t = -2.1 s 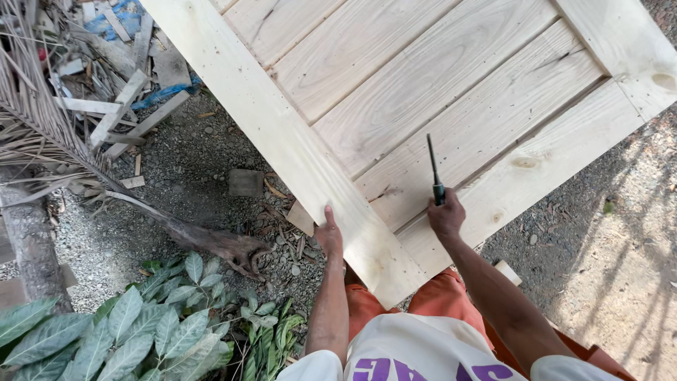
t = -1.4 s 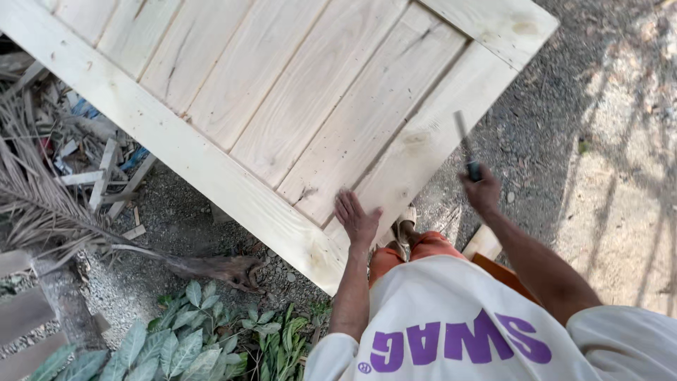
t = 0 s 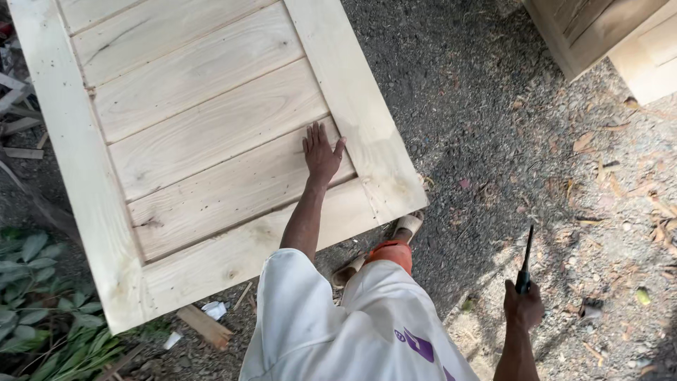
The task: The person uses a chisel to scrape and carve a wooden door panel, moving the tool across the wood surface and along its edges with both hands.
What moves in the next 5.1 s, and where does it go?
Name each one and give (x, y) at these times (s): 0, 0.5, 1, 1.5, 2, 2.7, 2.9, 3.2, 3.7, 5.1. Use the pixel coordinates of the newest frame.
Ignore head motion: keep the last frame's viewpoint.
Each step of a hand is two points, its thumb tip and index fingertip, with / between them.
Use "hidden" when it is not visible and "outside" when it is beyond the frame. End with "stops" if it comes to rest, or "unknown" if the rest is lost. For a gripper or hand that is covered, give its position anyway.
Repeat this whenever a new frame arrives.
green-handled chisel: (525, 269) (568, 176) (612, 82) (504, 8) outside outside outside outside outside outside
left hand: (343, 141)/(319, 126) (348, 84)/(319, 83) (348, 86)/(323, 87) (330, 73)/(313, 79) outside outside outside outside outside outside

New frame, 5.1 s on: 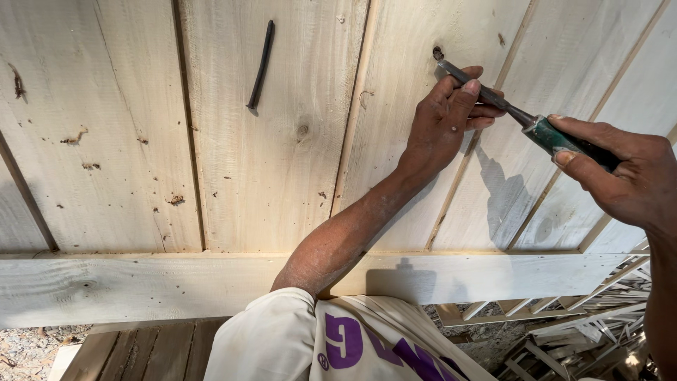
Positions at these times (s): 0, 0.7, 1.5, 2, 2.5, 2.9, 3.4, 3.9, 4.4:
green-handled chisel: (528, 122) (512, 131) (509, 135) (532, 116) (482, 146) (490, 152) (503, 133) (468, 145) (489, 152)
left hand: (470, 85)/(481, 72) (469, 83)/(486, 79) (470, 93)/(483, 92) (473, 81)/(492, 96) (461, 96)/(477, 99) (483, 106)/(492, 94) (467, 87)/(475, 99) (452, 95)/(466, 98) (478, 103)/(499, 100)
right hand: (560, 159)/(557, 128) (538, 162)/(536, 132) (538, 168)/(531, 141) (575, 141)/(562, 121) (494, 179)/(501, 156) (489, 183)/(504, 157) (532, 167)/(526, 141) (476, 180)/(481, 156) (486, 185)/(498, 159)

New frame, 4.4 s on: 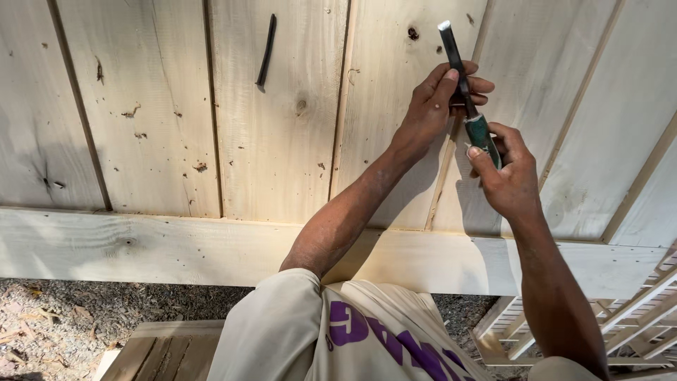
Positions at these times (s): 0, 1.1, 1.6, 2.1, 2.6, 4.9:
green-handled chisel: (472, 114) (501, 54) (508, 57) (510, 57) (498, 59) hidden
left hand: (453, 65)/(476, 64) (445, 46)/(473, 51) (459, 38)/(479, 34) (458, 43)/(483, 50) (446, 43)/(477, 48) (407, 6)/outside
right hand: (473, 147)/(485, 123) (531, 93)/(534, 60) (522, 89)/(535, 54) (530, 85)/(535, 49) (520, 94)/(524, 58) unknown

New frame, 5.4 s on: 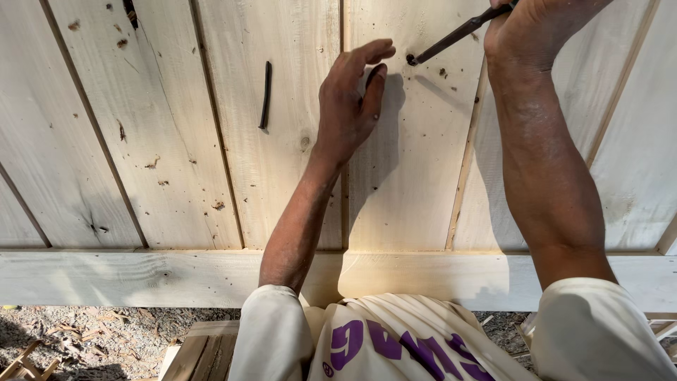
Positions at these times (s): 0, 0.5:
left hand: (384, 72)/(393, 52) (392, 71)/(421, 52)

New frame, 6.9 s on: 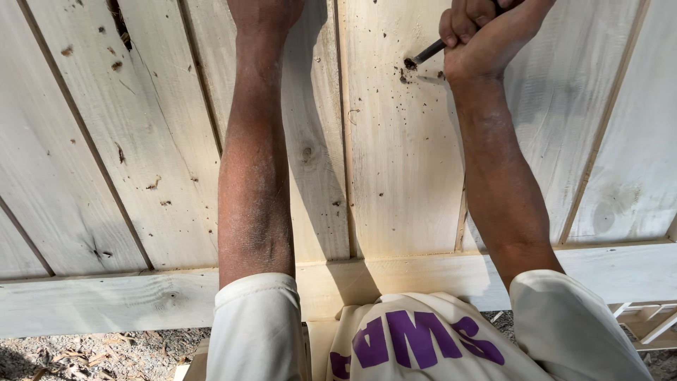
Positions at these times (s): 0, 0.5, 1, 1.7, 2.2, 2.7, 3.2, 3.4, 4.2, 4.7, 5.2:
green-handled chisel: (465, 23) (486, 25) (615, 91) outside outside outside outside outside outside outside outside
right hand: outside/(502, 22) (520, 39)/(473, 39) (631, 105)/(573, 94) outside outside/(669, 364) outside outside outside outside outside (646, 70)/outside

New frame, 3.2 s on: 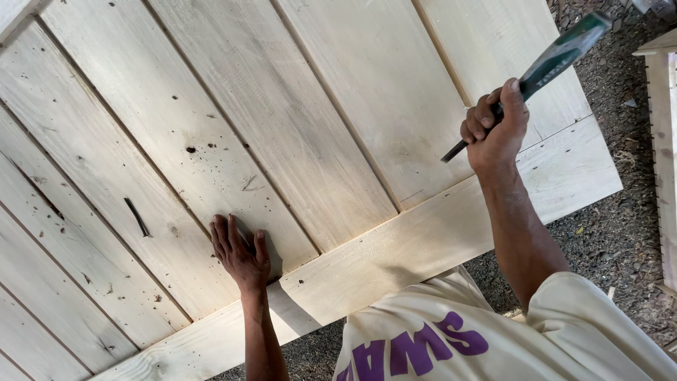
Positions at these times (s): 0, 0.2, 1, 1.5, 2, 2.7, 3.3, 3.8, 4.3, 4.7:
green-handled chisel: (518, 93) (558, 32) (553, 29) (378, 23) (337, 53) (355, 39) (358, 38) (360, 37) (353, 49) (373, 59)
left hand: (258, 231)/(230, 217) (258, 225)/(232, 214) (457, 36)/(425, 2) (354, 29)/(342, 3) (325, 77)/(308, 62) (302, 62)/(294, 56) (304, 61)/(298, 57) (306, 63)/(302, 60) (299, 68)/(292, 65) (336, 86)/(335, 83)
right hand: (518, 82)/(495, 102) (582, 22)/(536, 42) (556, 10)/(552, 19) (372, 31)/(381, 14) (338, 67)/(349, 47) (352, 31)/(371, 41) (351, 30)/(372, 39) (367, 36)/(377, 40) (341, 50)/(367, 50) (355, 64)/(385, 61)

